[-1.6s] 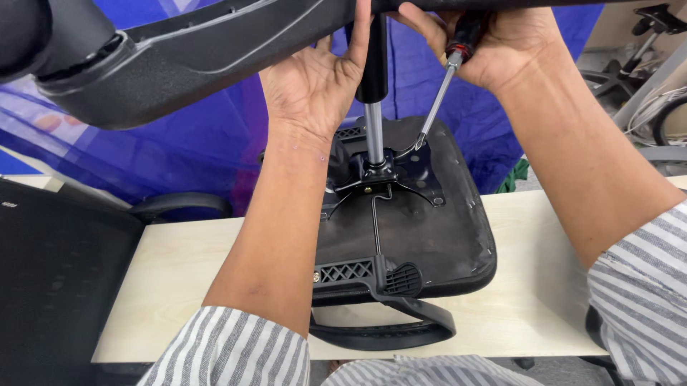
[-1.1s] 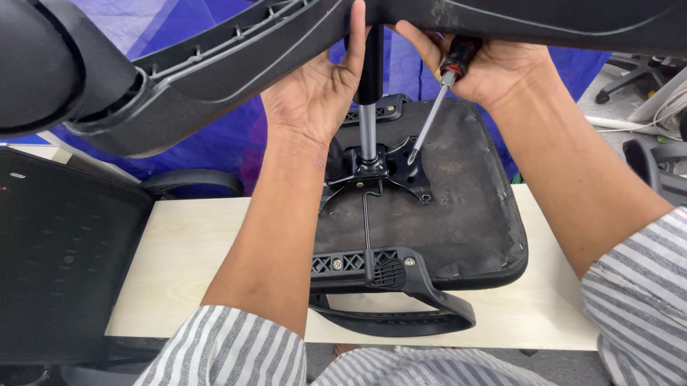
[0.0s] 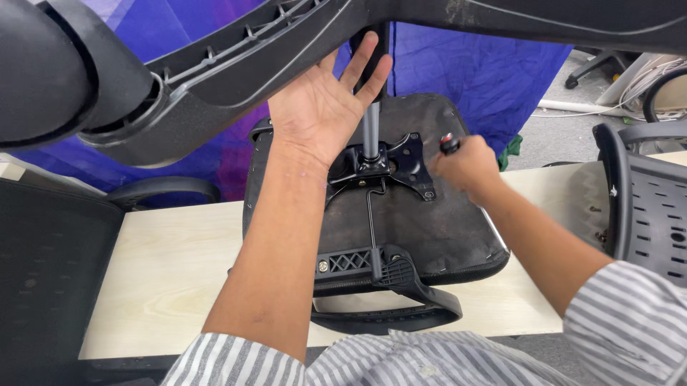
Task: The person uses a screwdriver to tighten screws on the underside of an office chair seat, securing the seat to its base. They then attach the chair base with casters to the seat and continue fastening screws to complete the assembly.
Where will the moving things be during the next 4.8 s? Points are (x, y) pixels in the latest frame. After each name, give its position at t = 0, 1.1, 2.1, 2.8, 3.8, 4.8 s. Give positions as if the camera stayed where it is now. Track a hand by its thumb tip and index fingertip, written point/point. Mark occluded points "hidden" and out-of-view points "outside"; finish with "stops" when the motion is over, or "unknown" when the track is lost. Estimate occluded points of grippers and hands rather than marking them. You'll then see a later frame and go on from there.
red and black screwdriver: (450, 145) (432, 213) (431, 222) (431, 221) (437, 223) (441, 226)
chair base with gas lift and mounting plate: (370, 66) (372, 70) (373, 67) (377, 69) (380, 81) (374, 66)
left hand: (289, 33)/(329, 14) (343, 227)/(324, 206) (345, 226)/(327, 207) (328, 214)/(320, 211) stops
right hand: (432, 160)/(441, 158) (422, 216)/(426, 194) (432, 227)/(429, 197) (435, 228)/(429, 197) (431, 227)/(428, 194) (443, 232)/(438, 208)

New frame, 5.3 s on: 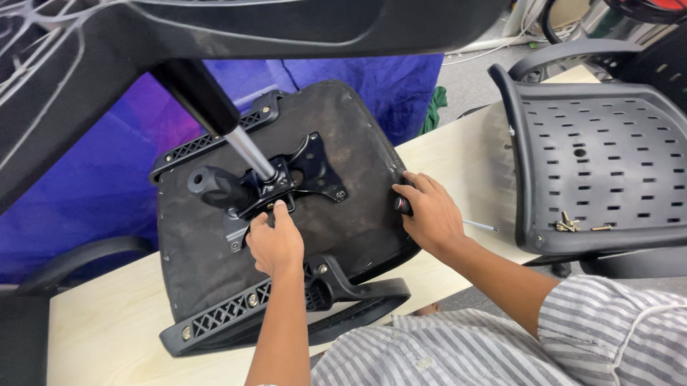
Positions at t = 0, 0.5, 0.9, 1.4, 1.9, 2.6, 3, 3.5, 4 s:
red and black screwdriver: (404, 205) (467, 194) (528, 207) (554, 235) (551, 242) (561, 228) (561, 222) (520, 150) (385, 165)
left hand: (278, 205)/(261, 216) (357, 178)/(317, 171) (432, 174)/(405, 158) (484, 183)/(465, 166) (552, 204)/(551, 185) (545, 209)/(547, 198) (528, 206)/(529, 197) (476, 186)/(478, 171) (365, 196)/(364, 183)
right hand: (408, 216)/(396, 188) (462, 196)/(460, 181) (523, 208)/(524, 200) (544, 242)/(552, 237) (543, 248)/(556, 238) (550, 237)/(560, 229) (552, 231)/(563, 230) (511, 153)/(515, 151) (375, 173)/(379, 172)

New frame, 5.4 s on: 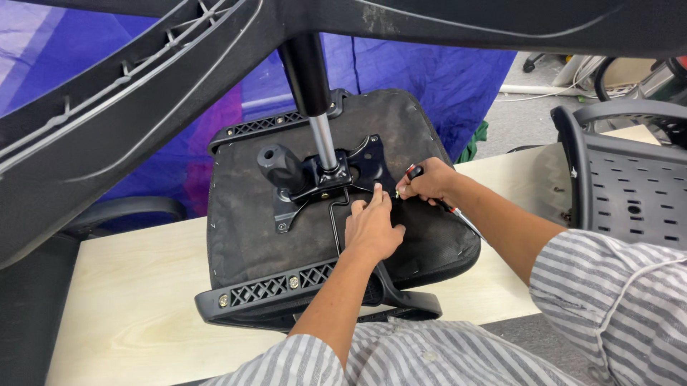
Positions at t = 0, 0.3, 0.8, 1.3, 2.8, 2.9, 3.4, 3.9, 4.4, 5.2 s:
red and black screwdriver: (442, 204) (443, 205) (405, 173) (438, 204) (407, 148) (405, 149) (402, 146) (400, 151) (393, 152) (387, 154)
left hand: (400, 233)/(383, 193) (396, 230)/(385, 192) (401, 232)/(385, 191) (390, 201)/(383, 190) (391, 198)/(390, 196) (391, 198)/(390, 196) (391, 198)/(390, 195) (393, 198)/(390, 194) (397, 197)/(389, 193) (398, 203)/(390, 191)
right hand: (399, 192)/(400, 190) (400, 195)/(400, 191) (396, 191)/(403, 191) (398, 179)/(405, 179) (401, 137)/(403, 109) (398, 139)/(402, 107) (412, 133)/(398, 95) (395, 136)/(408, 101) (401, 130)/(393, 111) (392, 143)/(382, 117)

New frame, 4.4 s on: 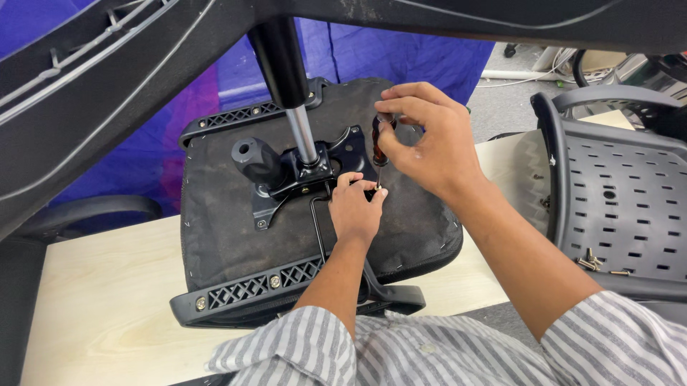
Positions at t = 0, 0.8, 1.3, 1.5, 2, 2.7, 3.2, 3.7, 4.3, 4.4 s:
right hand: (387, 125)/(379, 105) (378, 139)/(367, 111) (377, 130)/(387, 110) (377, 134)/(380, 111) (384, 140)/(376, 110) (381, 138)/(382, 117) (393, 132)/(395, 107) (386, 135)/(389, 112) (382, 127)/(397, 109) (383, 126)/(395, 110)

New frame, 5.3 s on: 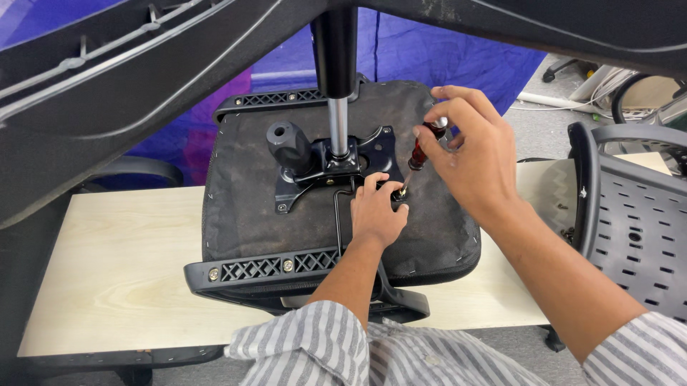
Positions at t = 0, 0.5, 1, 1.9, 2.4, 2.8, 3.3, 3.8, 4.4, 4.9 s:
left hand: (404, 209)/(401, 188) (405, 210)/(401, 188) (406, 209)/(403, 188) (405, 209)/(402, 189) (404, 211)/(402, 189) (405, 211)/(402, 189) (404, 211)/(401, 186) (403, 207)/(403, 187) (403, 207)/(403, 187) (407, 195)/(404, 186)
right hand: (419, 132)/(430, 120) (433, 141)/(424, 104) (415, 126)/(446, 111) (425, 132)/(430, 104) (410, 131)/(420, 113) (425, 140)/(422, 113) (425, 124)/(442, 112) (418, 128)/(422, 105) (423, 132)/(440, 116) (396, 121)/(449, 125)

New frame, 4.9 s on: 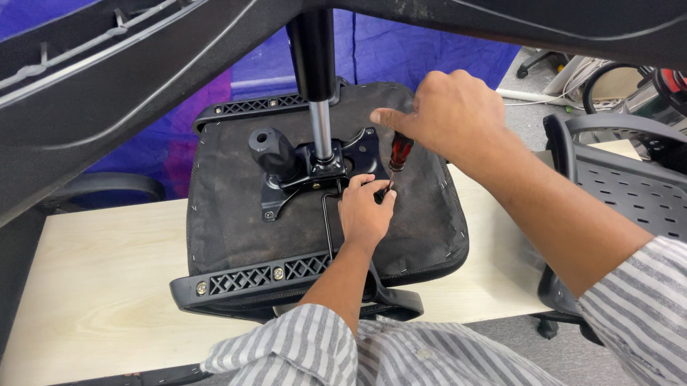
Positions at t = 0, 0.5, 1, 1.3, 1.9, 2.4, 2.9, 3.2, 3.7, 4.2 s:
right hand: (376, 123)/(428, 124) (377, 119)/(395, 115) (397, 141)/(403, 119) (387, 132)/(427, 127) (382, 122)/(403, 115) (411, 136)/(393, 105) (389, 128)/(408, 98) (383, 129)/(417, 120) (392, 148)/(393, 128) (389, 142)/(413, 128)

